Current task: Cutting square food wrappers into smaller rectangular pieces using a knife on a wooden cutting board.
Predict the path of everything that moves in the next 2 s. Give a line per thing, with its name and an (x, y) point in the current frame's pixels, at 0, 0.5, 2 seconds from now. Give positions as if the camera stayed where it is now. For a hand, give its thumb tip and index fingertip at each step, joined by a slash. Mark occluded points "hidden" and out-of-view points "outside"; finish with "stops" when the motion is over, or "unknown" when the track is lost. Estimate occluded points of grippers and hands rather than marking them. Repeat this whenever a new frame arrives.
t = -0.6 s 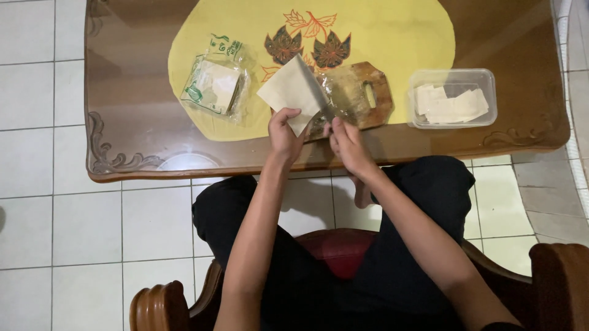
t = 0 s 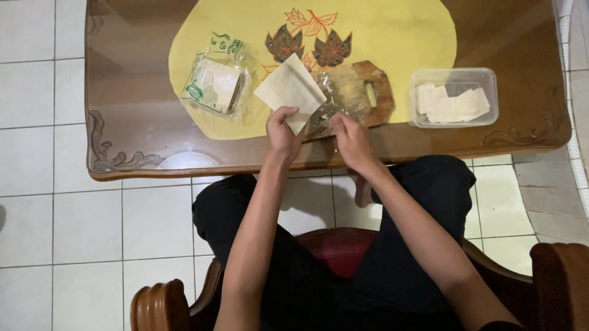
kitchen knife: (326, 99) (330, 96) (309, 102)
left hand: (296, 113)/(292, 101) (294, 113)/(291, 104) (304, 118)/(306, 108)

